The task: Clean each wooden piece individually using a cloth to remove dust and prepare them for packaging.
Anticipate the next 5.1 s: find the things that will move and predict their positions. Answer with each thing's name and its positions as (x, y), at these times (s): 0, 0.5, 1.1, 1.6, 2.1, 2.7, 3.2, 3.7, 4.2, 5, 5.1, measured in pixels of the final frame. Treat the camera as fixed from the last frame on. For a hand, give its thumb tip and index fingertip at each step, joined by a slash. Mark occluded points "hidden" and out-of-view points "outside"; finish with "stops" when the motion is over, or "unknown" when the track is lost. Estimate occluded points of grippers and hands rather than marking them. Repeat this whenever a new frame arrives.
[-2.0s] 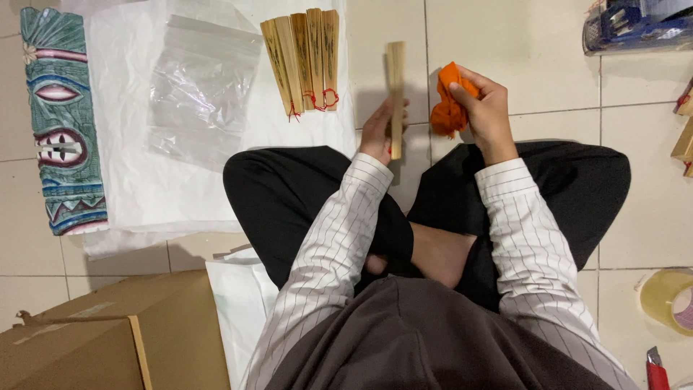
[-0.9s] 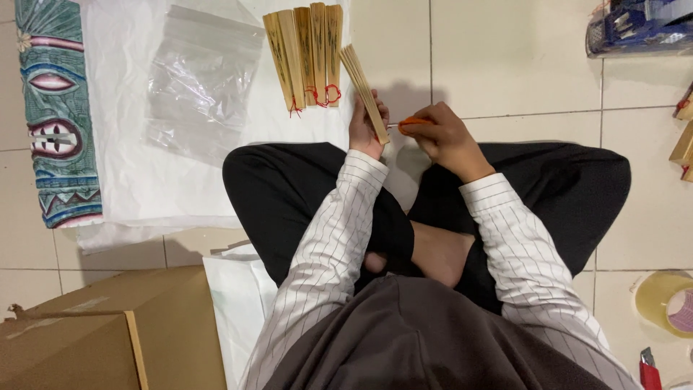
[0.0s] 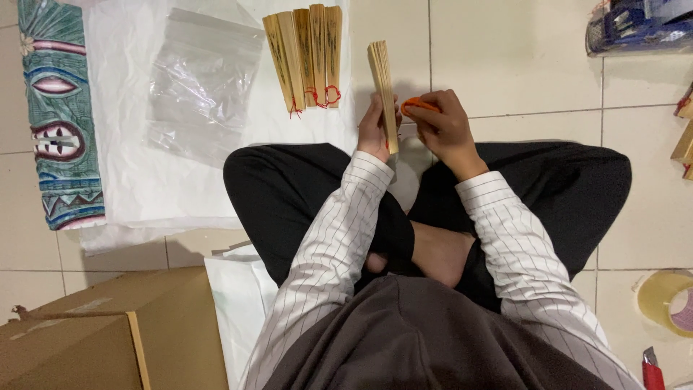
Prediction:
folded wooden hand fan: (386, 96) (401, 101) (417, 111) (420, 111) (424, 110) (389, 98) (366, 98) (367, 96) (373, 98) (390, 102) (391, 102)
orange cloth: (419, 108) (430, 99) (441, 88) (459, 75) (469, 79) (408, 117) (413, 122) (407, 122) (405, 128) (412, 110) (411, 112)
left hand: (376, 96)/(387, 91) (393, 100)/(401, 94) (411, 107)/(420, 101) (415, 109)/(424, 104) (420, 112)/(425, 102) (379, 97)/(389, 92) (359, 98)/(371, 96) (361, 97)/(375, 94) (366, 98)/(382, 95) (383, 98)/(395, 100) (382, 97)/(394, 100)
right hand: (413, 113)/(405, 110) (427, 95)/(415, 95) (440, 86)/(423, 93) (458, 76)/(442, 72) (472, 70)/(461, 59) (405, 122)/(393, 124) (411, 127)/(401, 131) (408, 131)/(397, 129) (406, 142)/(394, 133) (413, 117)/(400, 114) (411, 118)/(398, 119)

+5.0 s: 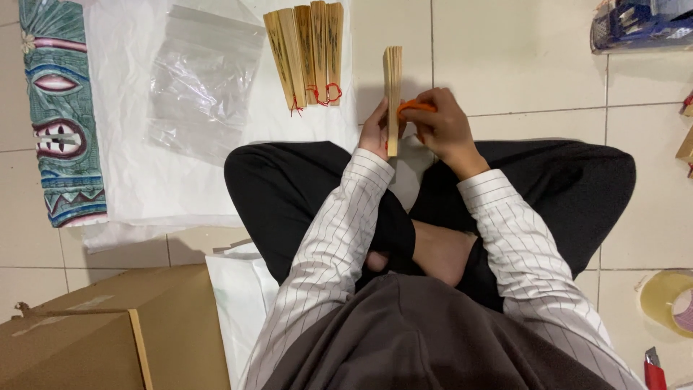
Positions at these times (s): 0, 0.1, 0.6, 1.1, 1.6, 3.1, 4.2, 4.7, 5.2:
folded wooden hand fan: (393, 101) (394, 101) (409, 104) (426, 116) (408, 104) (429, 112) (445, 124) (427, 110) (424, 108)
orange cloth: (416, 109) (414, 111) (452, 94) (486, 81) (422, 126) (470, 92) (491, 108) (490, 100) (480, 105)
left hand: (386, 97)/(398, 99) (385, 96)/(398, 98) (403, 99)/(419, 103) (418, 112)/(437, 107) (403, 98)/(412, 94) (424, 110)/(432, 99) (437, 125)/(447, 109) (417, 110)/(428, 95) (413, 103)/(430, 88)
right hand: (417, 116)/(403, 114) (414, 118)/(401, 118) (446, 79)/(444, 84) (493, 62)/(492, 50) (414, 128)/(406, 123) (473, 68)/(472, 56) (490, 72)/(482, 75) (496, 61)/(489, 65) (485, 71)/(479, 70)

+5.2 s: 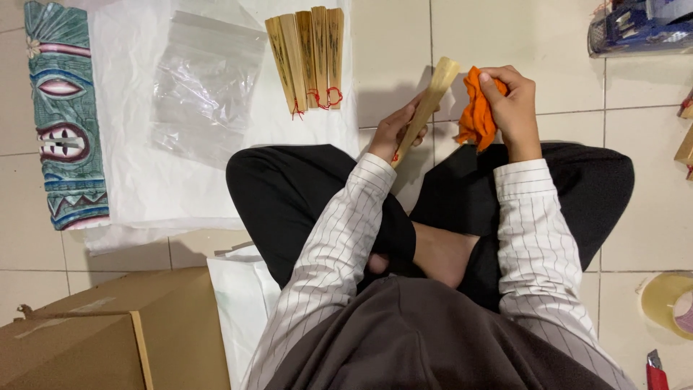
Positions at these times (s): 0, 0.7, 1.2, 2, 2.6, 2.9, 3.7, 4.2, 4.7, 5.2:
folded wooden hand fan: (422, 112) (387, 99) (375, 97) (381, 95) (392, 101) (407, 105) (414, 116) (436, 117) (412, 95) (422, 106)
orange cloth: (478, 108) (414, 144) (427, 153) (432, 141) (414, 140) (425, 129) (449, 107) (477, 95) (478, 106) (454, 122)
left hand: (411, 106)/(428, 92) (384, 97)/(386, 84) (370, 95)/(373, 87) (379, 96)/(384, 88) (383, 96)/(399, 91) (399, 103)/(408, 95) (414, 107)/(419, 103) (436, 110)/(439, 103) (424, 96)/(411, 84) (427, 113)/(422, 97)
right hand: (482, 75)/(476, 73) (402, 136)/(399, 129) (411, 142)/(406, 136) (416, 131)/(412, 124) (407, 137)/(398, 133) (413, 117)/(406, 114) (442, 88)/(445, 84) (501, 57)/(498, 54) (522, 62)/(494, 70) (432, 109)/(441, 86)

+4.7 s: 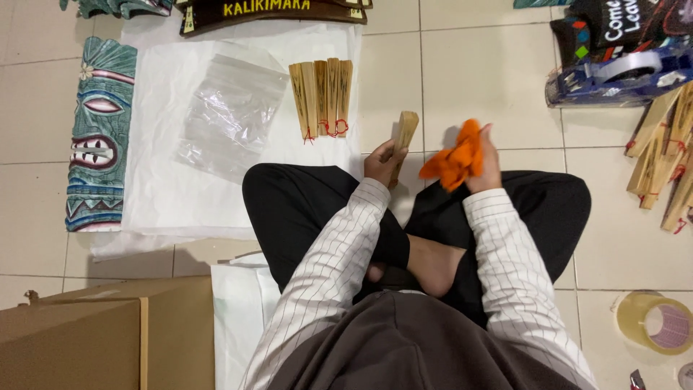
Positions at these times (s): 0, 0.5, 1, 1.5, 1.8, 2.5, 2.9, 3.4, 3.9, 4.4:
folded wooden hand fan: (400, 147) (408, 156) (407, 161) (412, 157) (397, 150) (409, 169) (414, 151) (417, 150) (421, 158) (414, 168)
orange cloth: (456, 157) (435, 170) (435, 172) (434, 170) (448, 153) (440, 140) (455, 141) (452, 153) (443, 162) (443, 155)
left hand: (410, 148)/(398, 138) (413, 163)/(408, 150) (413, 163)/(410, 151) (416, 157)/(412, 144) (393, 138)/(383, 123) (416, 149)/(417, 143) (418, 154)/(410, 138) (421, 155)/(415, 138) (428, 162)/(424, 146) (421, 150)/(427, 155)
right hand: (489, 123)/(467, 129) (416, 158)/(423, 140) (411, 169)/(413, 151) (411, 160)/(411, 142) (483, 117)/(469, 111) (438, 128)/(440, 116) (484, 118)/(470, 112) (455, 124)/(452, 125) (433, 139)/(437, 134) (447, 132)/(444, 109)

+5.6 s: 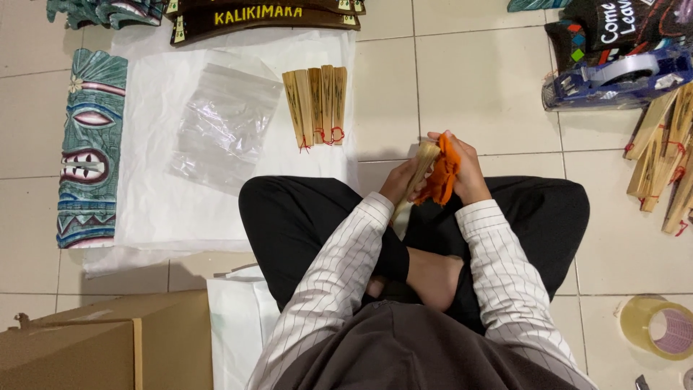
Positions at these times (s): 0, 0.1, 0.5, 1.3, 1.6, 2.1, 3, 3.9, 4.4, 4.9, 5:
folded wooden hand fan: (415, 178) (413, 176) (421, 169) (405, 159) (411, 166) (419, 176) (426, 177) (413, 160) (424, 175) (429, 178) (431, 176)
orange cloth: (442, 171) (441, 172) (445, 166) (447, 161) (424, 152) (441, 150) (458, 156) (429, 156) (445, 149) (467, 152) (471, 153)
left hand: (418, 155)/(427, 170) (416, 156)/(424, 168) (440, 179)/(430, 166) (400, 149)/(408, 147) (410, 154)/(419, 168) (423, 166)/(430, 173) (428, 171)/(433, 186) (409, 157)/(412, 150) (423, 171)/(423, 161) (427, 174)/(431, 164) (424, 171)/(429, 161)
right hand: (444, 128)/(429, 134) (442, 130)/(426, 130) (438, 130)/(433, 133) (462, 128)/(461, 134) (422, 148)/(417, 140) (433, 135)/(437, 125) (467, 125)/(461, 142) (420, 140)/(431, 135) (441, 129)/(445, 137) (488, 116)/(467, 135) (488, 117)/(470, 127)

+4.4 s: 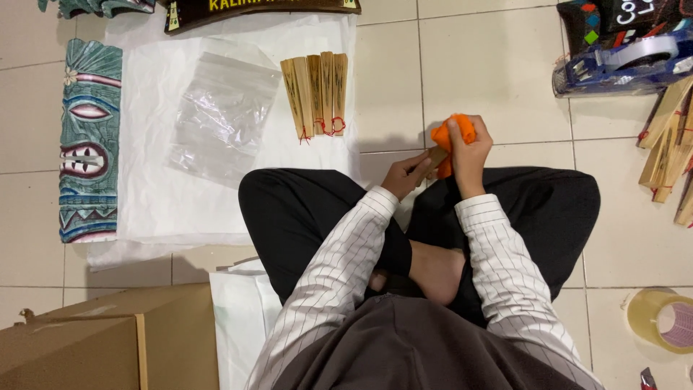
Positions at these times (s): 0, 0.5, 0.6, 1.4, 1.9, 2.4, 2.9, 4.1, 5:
folded wooden hand fan: (430, 165) (435, 167) (436, 165) (440, 165) (427, 146) (429, 151) (417, 137) (411, 135) (400, 142)
orange cloth: (452, 138) (475, 140) (478, 142) (505, 139) (469, 140) (460, 157) (457, 141) (466, 140) (439, 138)
left hand: (428, 160)/(428, 150) (433, 163)/(437, 153) (430, 160)/(434, 150) (435, 162)/(440, 155) (422, 155)/(416, 140) (420, 157)/(422, 142) (416, 151)/(411, 134) (409, 147)/(403, 130) (404, 144)/(398, 132)
right hand: (448, 116)/(452, 125) (497, 103)/(474, 122) (497, 103)/(478, 114) (536, 106)/(520, 117) (494, 107)/(476, 117) (464, 116)/(458, 132) (484, 106)/(460, 112) (489, 111)/(477, 110) (455, 146)/(469, 120)

